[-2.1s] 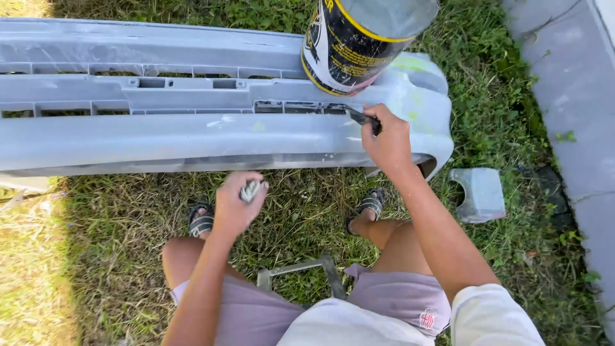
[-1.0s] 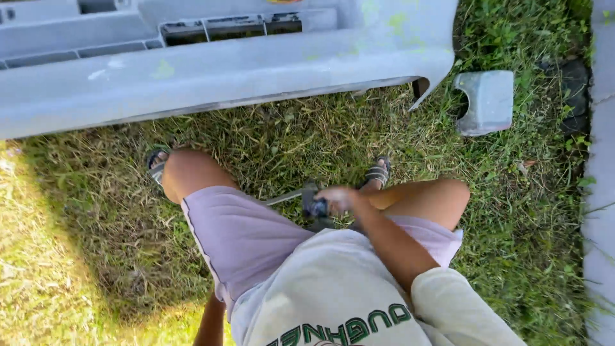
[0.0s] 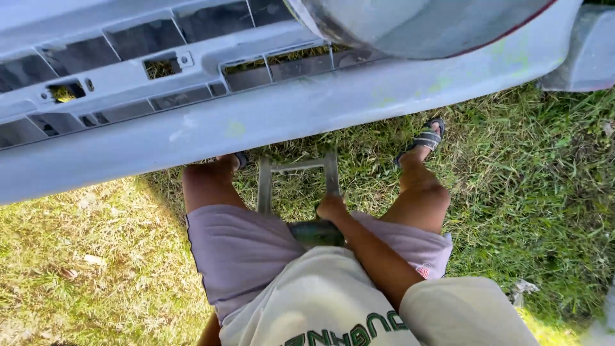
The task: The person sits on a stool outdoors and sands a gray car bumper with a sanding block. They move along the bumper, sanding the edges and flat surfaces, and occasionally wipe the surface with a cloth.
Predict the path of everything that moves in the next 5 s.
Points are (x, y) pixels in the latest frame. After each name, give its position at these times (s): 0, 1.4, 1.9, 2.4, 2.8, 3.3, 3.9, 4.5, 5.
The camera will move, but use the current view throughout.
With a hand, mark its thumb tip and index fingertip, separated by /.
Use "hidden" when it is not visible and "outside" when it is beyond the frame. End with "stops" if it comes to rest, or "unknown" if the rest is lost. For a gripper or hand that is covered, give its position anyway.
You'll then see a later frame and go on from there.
black sanding block: hidden (381, 127) (473, 89) (541, 67) (535, 69) (464, 88) (466, 83) (481, 96) (353, 127)
crumpled gray cloth: hidden (261, 123) (260, 112) stops
gray-green plastic stool: (301, 195) (302, 176) stops
left hand: (233, 334)/(240, 321) (295, 152)/(287, 93) (296, 140)/(283, 82) (287, 135)/(283, 82) (293, 134)/(288, 88) (292, 122)/(287, 82) (294, 125)/(288, 86) (292, 121)/(284, 83) (291, 118)/(286, 85)
right hand: (318, 210)/(325, 208) (361, 145)/(386, 121) (453, 104)/(478, 84) (520, 83)/(540, 70) (515, 85)/(537, 70) (478, 104)/(500, 71) (453, 102)/(474, 84) (463, 111)/(489, 95) (341, 139)/(351, 132)

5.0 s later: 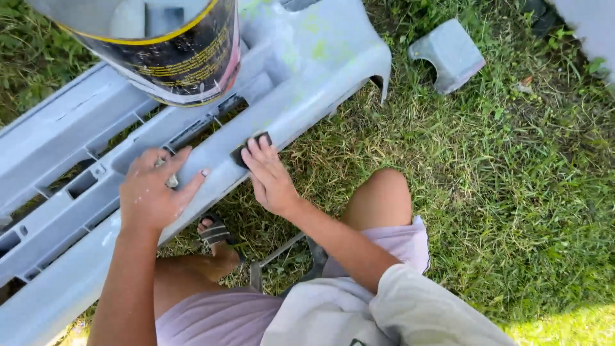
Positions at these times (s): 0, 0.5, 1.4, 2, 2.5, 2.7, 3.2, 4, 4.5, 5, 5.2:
black sanding block: (250, 150) (318, 79) (392, 48) (382, 54) (295, 93) (318, 69) (259, 110) (163, 179) (203, 141) (223, 133) (125, 217)
crumpled gray cloth: (170, 179) (172, 179) (167, 176) (165, 181) (166, 176) (168, 177) (98, 222) (86, 250) (64, 263) (62, 267) (61, 268)
left hand: (201, 174)/(188, 153) (200, 171)/(190, 153) (195, 168)/(185, 149) (194, 172)/(184, 153) (193, 169)/(185, 151) (196, 168)/(187, 149) (152, 224)/(118, 194) (130, 252)/(84, 228) (119, 264)/(64, 250) (106, 262)/(72, 246) (72, 255)/(58, 252)
right hand: (251, 169)/(246, 152) (322, 96)/(313, 79) (391, 56)/(393, 43) (373, 71)/(368, 61) (315, 104)/(302, 96) (312, 96)/(308, 83) (274, 127)/(264, 112) (172, 187)/(175, 176) (208, 157)/(205, 146) (220, 150)/(217, 132) (146, 217)/(136, 201)

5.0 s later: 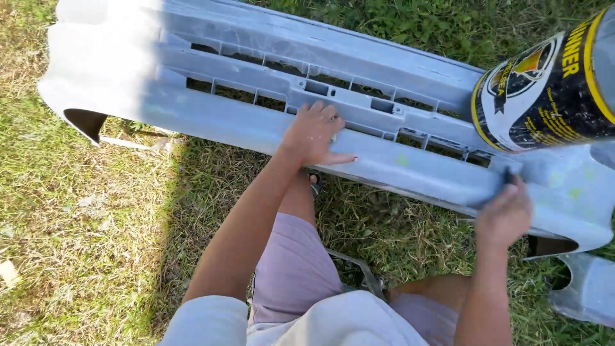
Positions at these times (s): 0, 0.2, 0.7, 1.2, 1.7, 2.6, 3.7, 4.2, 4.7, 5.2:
black sanding block: (509, 177) (392, 149) (369, 142) (365, 145) (412, 160) (481, 173) (420, 151) (379, 146) (356, 149) (349, 156)
crumpled gray cloth: (333, 132) (333, 132) (321, 123) (316, 119) (320, 122) (318, 126) (322, 123) (318, 122) (315, 123) hidden
left hand: (355, 156)/(340, 127) (353, 135)/(338, 123) (342, 115)/(330, 118) (335, 112)/(323, 119) (335, 113)/(323, 120) (333, 116)/(325, 117) (335, 105)/(323, 120) (327, 104)/(321, 113) (326, 108)/(320, 112) (326, 109)/(322, 121)
right hand: (495, 182)/(500, 170) (408, 163)/(407, 149) (399, 159)/(402, 148) (369, 163)/(373, 148) (416, 173)/(417, 163) (489, 185)/(478, 172) (409, 161)/(409, 155) (396, 166)/(397, 157) (362, 162)/(360, 153) (354, 174)/(356, 160)

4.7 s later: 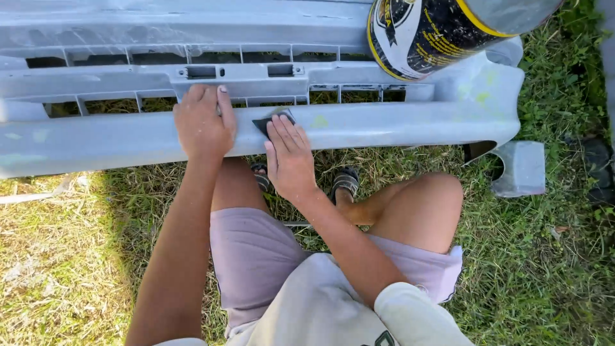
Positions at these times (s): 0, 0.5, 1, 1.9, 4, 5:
black sanding block: (272, 123) (267, 133) (334, 122) (344, 122) (481, 122) (442, 104)
left hand: (221, 90)/(220, 95) (220, 91)/(224, 105) (222, 87)/(222, 101) (218, 92)/(225, 100) (210, 89)/(213, 106) (234, 91)/(228, 105)
right hand: (282, 136)/(279, 126) (280, 150)/(276, 134) (338, 139)/(333, 131) (353, 147)/(338, 126) (468, 134)/(477, 122) (433, 118)/(435, 107)

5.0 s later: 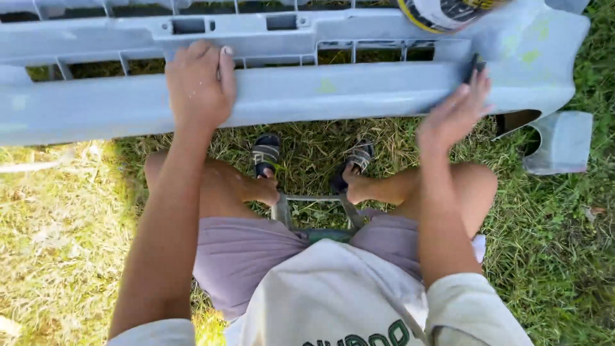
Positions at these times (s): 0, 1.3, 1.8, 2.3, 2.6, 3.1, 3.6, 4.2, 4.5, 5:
black sanding block: (475, 69) (387, 157) (284, 118) (329, 101) (345, 105) (292, 94) (287, 100) (319, 95) (337, 93) (269, 105)
crumpled gray cloth: hidden (395, 132) (500, 71) (480, 56) (471, 66) (481, 56) (482, 64) (488, 64) (483, 62) (482, 66)
left hand: (224, 55)/(219, 72) (409, 174)/(398, 123) (321, 147)/(309, 100) (334, 131)/(368, 111) (344, 137)/(381, 117) (291, 137)/(334, 118) (278, 124)/(332, 117) (302, 122)/(358, 110) (321, 126)/(380, 115) (268, 126)/(314, 115)
right hand: (461, 87)/(465, 74) (385, 137)/(372, 151) (495, 70)/(508, 44) (465, 56)/(479, 57) (458, 60)/(471, 61) (461, 53)/(475, 62) (471, 51)/(482, 59) (479, 51)/(483, 59) stops

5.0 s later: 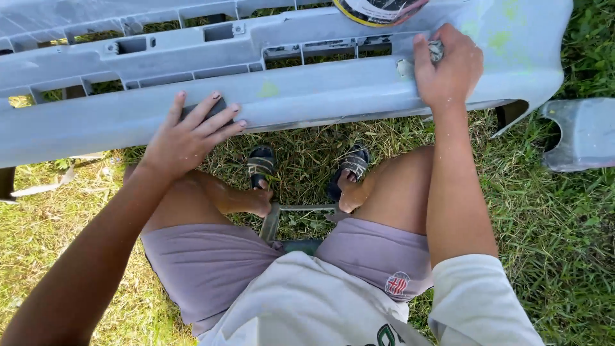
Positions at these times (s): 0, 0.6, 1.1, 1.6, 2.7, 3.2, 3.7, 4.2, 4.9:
black sanding block: (206, 111) (257, 99) (326, 90) (393, 82) (226, 108) (319, 89) (272, 89) (284, 86) (169, 100)
crumpled gray cloth: (433, 51) (447, 46) (445, 53) (445, 47) (448, 48) (447, 55) (445, 52) (450, 46) (458, 51)
left hand: (212, 132)/(252, 118) (252, 127)/(300, 113) (358, 127)/(405, 118) (360, 116)/(406, 99) (220, 133)/(247, 107) (338, 115)/(332, 75) (284, 112)/(283, 84) (297, 106)/(299, 79) (186, 107)/(184, 84)
right hand: (423, 33)/(435, 44) (442, 29)/(445, 52) (439, 33)/(443, 53) (444, 31)/(440, 49) (439, 31)/(445, 48) (434, 34)/(441, 52) (437, 34)/(442, 56) (443, 30)/(445, 55) (445, 30)/(449, 51)

